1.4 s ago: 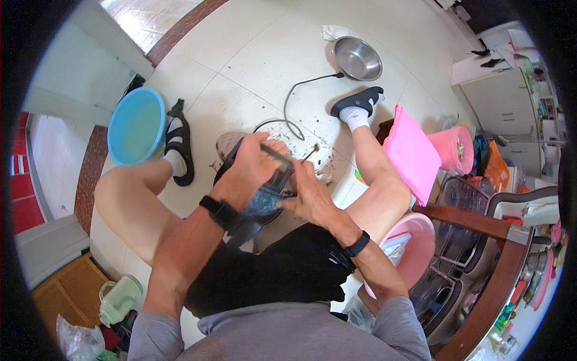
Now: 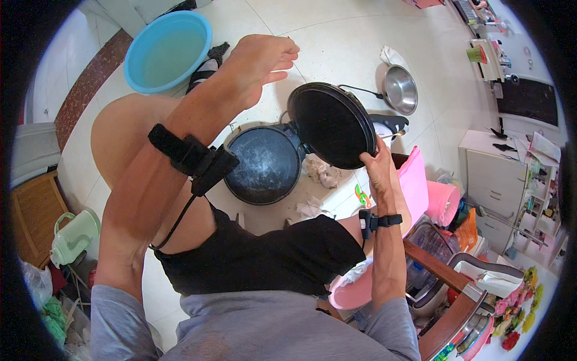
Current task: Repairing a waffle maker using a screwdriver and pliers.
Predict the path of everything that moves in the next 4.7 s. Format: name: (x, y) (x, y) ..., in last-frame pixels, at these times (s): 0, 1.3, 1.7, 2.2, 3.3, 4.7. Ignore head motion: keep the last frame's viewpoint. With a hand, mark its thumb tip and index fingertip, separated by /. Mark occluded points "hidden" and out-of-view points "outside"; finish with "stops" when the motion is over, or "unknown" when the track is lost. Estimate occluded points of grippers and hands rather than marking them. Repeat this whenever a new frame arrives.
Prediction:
round pink and black waffle maker with cord: (299, 144) (286, 155) (278, 142) (270, 134) (239, 111) (237, 102)
small thin screwdriver: (387, 136) (328, 160) (281, 154) hidden hidden hidden
left hand: (294, 41)/(294, 47) (286, 111)/(281, 115) (248, 110)/(248, 112) (246, 139)/(244, 132) (179, 83)/(189, 80) (180, 82)/(187, 81)
right hand: (362, 154)/(367, 133) (294, 182)/(320, 153) (275, 170)/(287, 153) (262, 178)/(282, 153) (270, 148)/(270, 150) (257, 134)/(266, 137)

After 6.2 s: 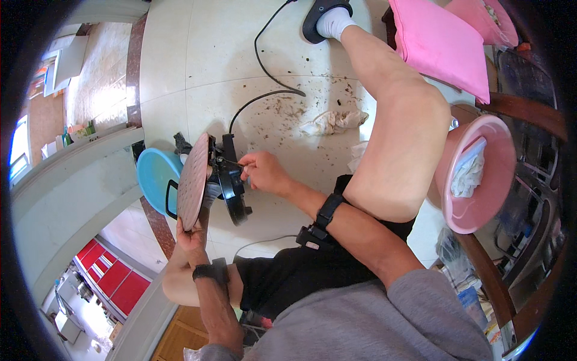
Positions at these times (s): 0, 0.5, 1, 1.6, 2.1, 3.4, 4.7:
round pink and black waffle maker with cord: (209, 180) (210, 184) (212, 185) (230, 176) (230, 176) (214, 173) (224, 172)
small thin screwdriver: (234, 163) (227, 167) (240, 168) (266, 138) (274, 137) hidden (284, 109)
left hand: (176, 218)/(181, 209) (175, 219)/(180, 211) (171, 218)/(174, 209) (191, 194)/(193, 187) (191, 185)/(195, 182) (171, 176)/(176, 175) (178, 173)/(183, 171)
right hand: (247, 168)/(238, 168) (241, 172)/(233, 170) (247, 172)/(240, 170) (272, 155)/(266, 144) (264, 156)/(266, 143) (256, 161)/(256, 159) (287, 115)/(285, 109)

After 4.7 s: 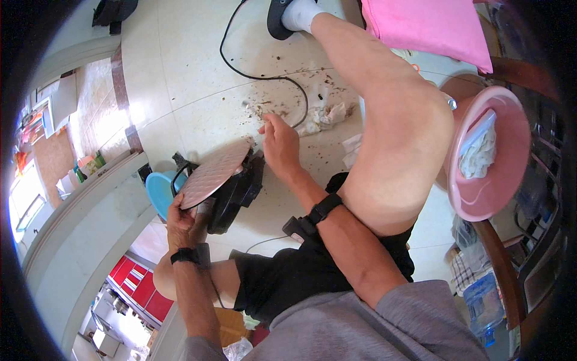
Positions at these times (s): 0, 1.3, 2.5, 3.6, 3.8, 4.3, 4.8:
round pink and black waffle maker with cord: (224, 182) (209, 181) (218, 185) (218, 187) (220, 188) stops
small thin screwdriver: (261, 117) hidden hidden hidden hidden (241, 156) (245, 156)
left hand: (181, 193)/(185, 189) (182, 203)/(180, 196) (172, 197)/(176, 196) (174, 197)/(177, 195) (176, 195)/(179, 195) stops
right hand: (265, 124)/(263, 117) (263, 179)/(265, 176) (255, 169)/(257, 170) (247, 165)/(249, 163) (252, 156)/(255, 155) (255, 151)/(249, 151) (256, 150)/(249, 152)

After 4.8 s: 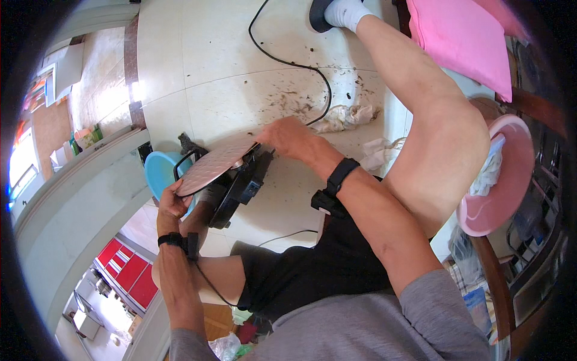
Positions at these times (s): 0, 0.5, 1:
right hand: (273, 140)/(265, 142) (294, 138)/(282, 134) (289, 148)/(284, 147)

